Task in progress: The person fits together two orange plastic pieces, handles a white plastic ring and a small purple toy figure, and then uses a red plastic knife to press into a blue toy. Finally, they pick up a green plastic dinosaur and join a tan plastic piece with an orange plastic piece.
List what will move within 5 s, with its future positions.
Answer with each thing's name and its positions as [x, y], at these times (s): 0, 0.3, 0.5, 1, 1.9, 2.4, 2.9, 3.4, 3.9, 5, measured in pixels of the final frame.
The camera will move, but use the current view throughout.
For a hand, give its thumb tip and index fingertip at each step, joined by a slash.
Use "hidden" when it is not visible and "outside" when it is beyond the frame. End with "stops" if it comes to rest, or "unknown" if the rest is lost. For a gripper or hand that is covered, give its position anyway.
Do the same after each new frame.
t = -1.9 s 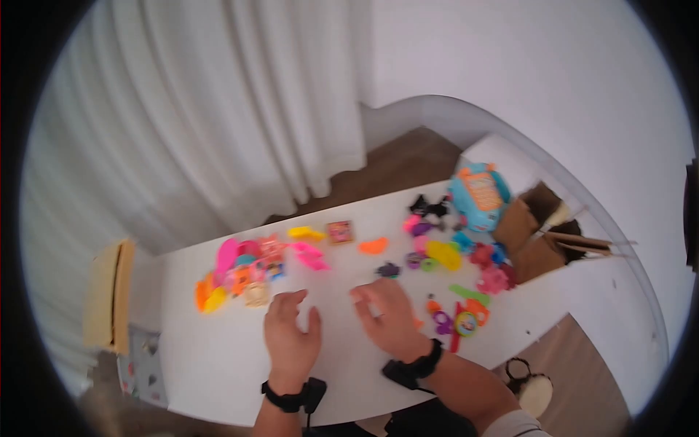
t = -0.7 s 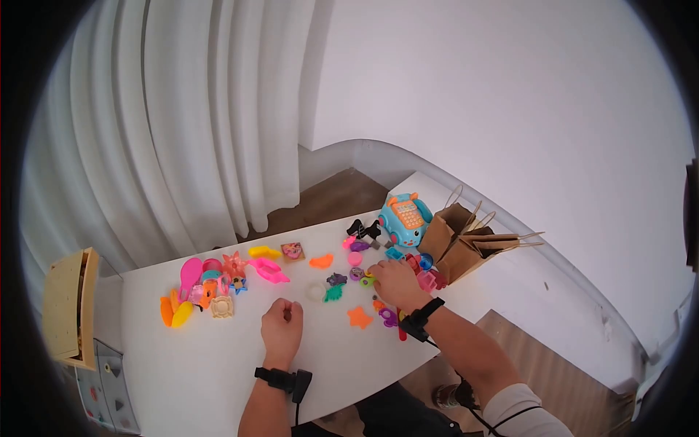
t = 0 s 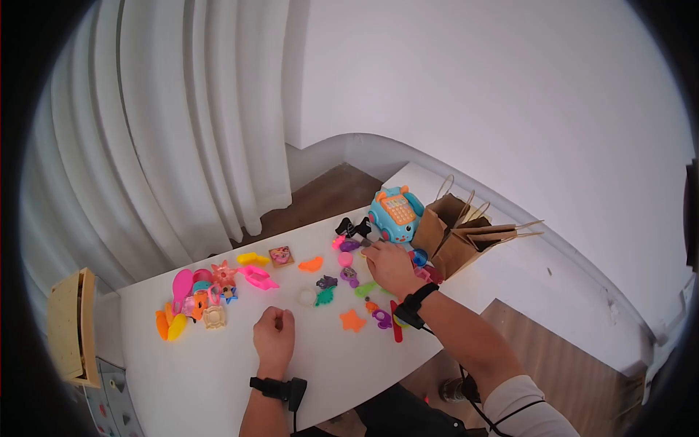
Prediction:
white plastic ring: [307, 296] [307, 296] [307, 296] [307, 296] [307, 296] [307, 296] [307, 296] [307, 296] [307, 296] [295, 306]
orange plastic star: [352, 320] [352, 320] [352, 320] [352, 320] [352, 320] [352, 320] [346, 319] [302, 303] [263, 304] [303, 329]
light green plastic rattle: [365, 288] [365, 288] [365, 288] [372, 287] [309, 319] [305, 316] [313, 323] stops
left hand: [287, 313]/[285, 320] [287, 313]/[285, 321] [288, 312]/[285, 321] [288, 313]/[285, 322] [307, 317]/[308, 316] [301, 319]/[303, 315] [312, 326]/[310, 314] [292, 309]/[301, 303] [273, 302]/[267, 298] [308, 319]/[291, 303]
right hand: [371, 260]/[367, 255] [393, 275]/[385, 267] [396, 280]/[387, 271] [389, 282]/[386, 274] [316, 314]/[325, 314] [382, 300]/[384, 291] [356, 326]/[353, 313] [308, 318]/[306, 295] [332, 305]/[329, 290] [296, 307]/[295, 308]

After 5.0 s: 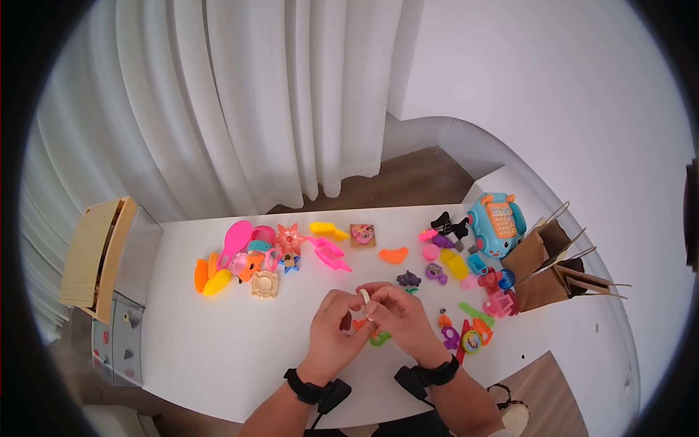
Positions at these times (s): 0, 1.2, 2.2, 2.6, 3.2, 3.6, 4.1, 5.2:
white plastic ring: [366, 302] [348, 313] [369, 318] [364, 312] [372, 315] [360, 308] [360, 308] [365, 306]
left hand: [377, 321]/[364, 299] [349, 351]/[375, 311] [357, 344]/[376, 325] [351, 347]/[372, 307] [353, 346]/[375, 314] [357, 344]/[374, 314] [357, 342]/[374, 307] [355, 346]/[375, 308]
right hand: [370, 306]/[367, 305] [385, 329]/[357, 315] [390, 338]/[358, 316] [380, 338]/[354, 321] [380, 332]/[360, 305] [377, 333]/[356, 318] [380, 337]/[355, 314] [384, 341]/[352, 317]

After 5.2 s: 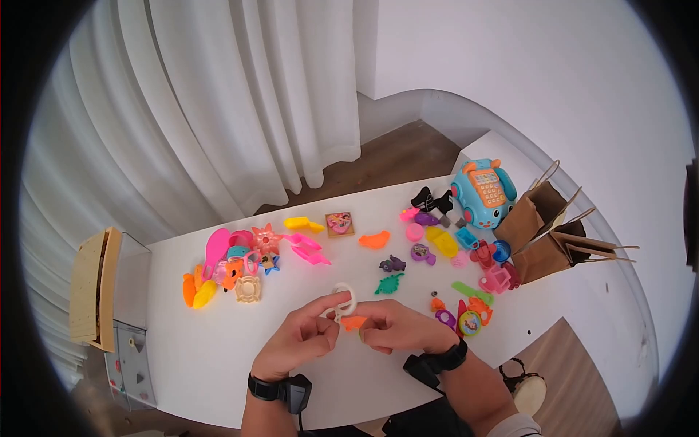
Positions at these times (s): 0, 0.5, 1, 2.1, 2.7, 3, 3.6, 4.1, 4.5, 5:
white plastic ring: [344, 300] [354, 316] [357, 309] [345, 300] [342, 308] [343, 305] [354, 305] [363, 294] [359, 294] [337, 293]
light green plastic rattle: [378, 337] [378, 337] [378, 337] [378, 337] [378, 337] [378, 337] [378, 337] [378, 337] [378, 337] [403, 314]
left hand: [335, 345]/[353, 302] [335, 350]/[358, 313] [341, 343]/[360, 318] [352, 315]/[344, 310] [325, 293]/[339, 315] [323, 296]/[351, 298] [337, 311]/[358, 315] [345, 316]/[339, 299] [351, 319]/[350, 303] [315, 295]/[308, 300]
right hand: [369, 335]/[332, 314] [365, 330]/[335, 301] [365, 330]/[333, 299] [379, 287]/[370, 276] [338, 331]/[338, 291] [342, 316]/[341, 299] [357, 324]/[337, 296] [380, 293]/[369, 273] [385, 285]/[378, 271] [352, 343]/[351, 309]

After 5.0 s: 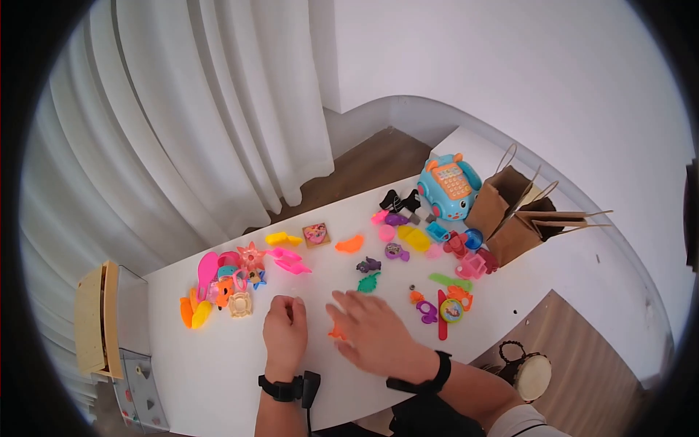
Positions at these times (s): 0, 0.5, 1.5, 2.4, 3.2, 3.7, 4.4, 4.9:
white plastic ring: [319, 296] [299, 297] [340, 292] [338, 303] [316, 307] [316, 308] [328, 308] [337, 308]
orange plastic star: [337, 331] [375, 291] stops
light green plastic rattle: [378, 303] [391, 291] stops
left hand: [300, 301]/[295, 307] [306, 299]/[307, 311] [327, 313]/[335, 296] [320, 315]/[335, 310] [329, 325]/[334, 300] [329, 331]/[335, 299] stops
right hand: [338, 341]/[332, 309] [361, 352]/[358, 312] [325, 316]/[328, 313] [329, 315]/[320, 298] [333, 312]/[318, 308] [344, 323]/[316, 308] stops

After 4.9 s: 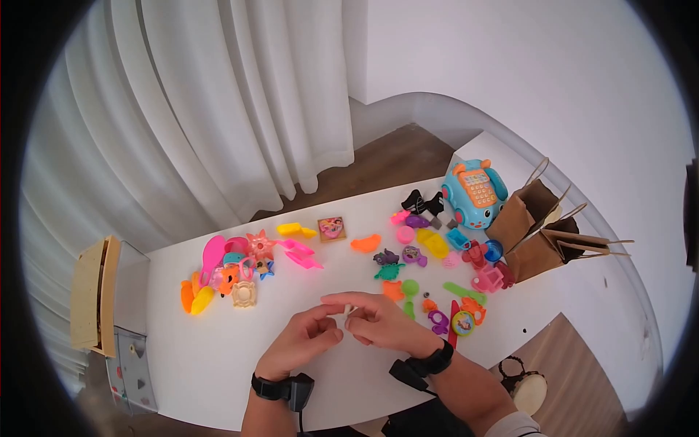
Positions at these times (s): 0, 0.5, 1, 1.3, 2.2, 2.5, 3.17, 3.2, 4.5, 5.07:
white plastic ring: [348, 311] [342, 311] [324, 307] [326, 308] [324, 307] [307, 302] [286, 292] stops
tan square plastic piece: [244, 293] [244, 293] [244, 293] [244, 293] [244, 293] [244, 293] [244, 293] [244, 293] [272, 313] [267, 317]
left hand: [338, 336]/[346, 302] [343, 321]/[348, 314] [320, 307]/[337, 312] [330, 314]/[341, 301] [333, 322]/[342, 303] [321, 306]/[331, 309] [292, 307]/[284, 297] [289, 305]/[280, 295] [281, 323]/[257, 298] [277, 323]/[253, 302]
right hand: [352, 326]/[326, 304] [340, 317]/[330, 299] [336, 316]/[335, 315] [339, 317]/[336, 318] [345, 325]/[331, 308] [342, 327]/[332, 313] stops

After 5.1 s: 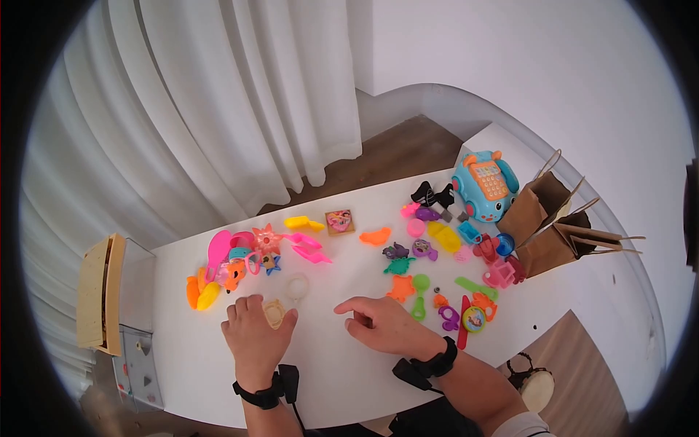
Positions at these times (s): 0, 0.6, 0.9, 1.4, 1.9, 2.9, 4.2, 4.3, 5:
white plastic ring: [297, 287] [359, 305] [380, 329] stops
tan square plastic piece: [274, 314] [361, 344] [391, 355] stops
small purple toy figure: [395, 251] [395, 251] [395, 251] [385, 260] [385, 268] [344, 312] stops
left hand: [284, 320]/[259, 298] [371, 340]/[373, 312] [368, 326]/[373, 307] [345, 308]/[350, 301] [345, 308]/[347, 301] [363, 323]/[340, 280] [358, 324]/[343, 286] stops
right hand: [350, 325]/[340, 310] [360, 304]/[351, 297] [397, 272]/[397, 253] [387, 280]/[393, 253] [390, 276]/[392, 263] [349, 305]/[340, 303] [353, 323]/[334, 297] [355, 323]/[334, 297] [359, 319]/[336, 299]

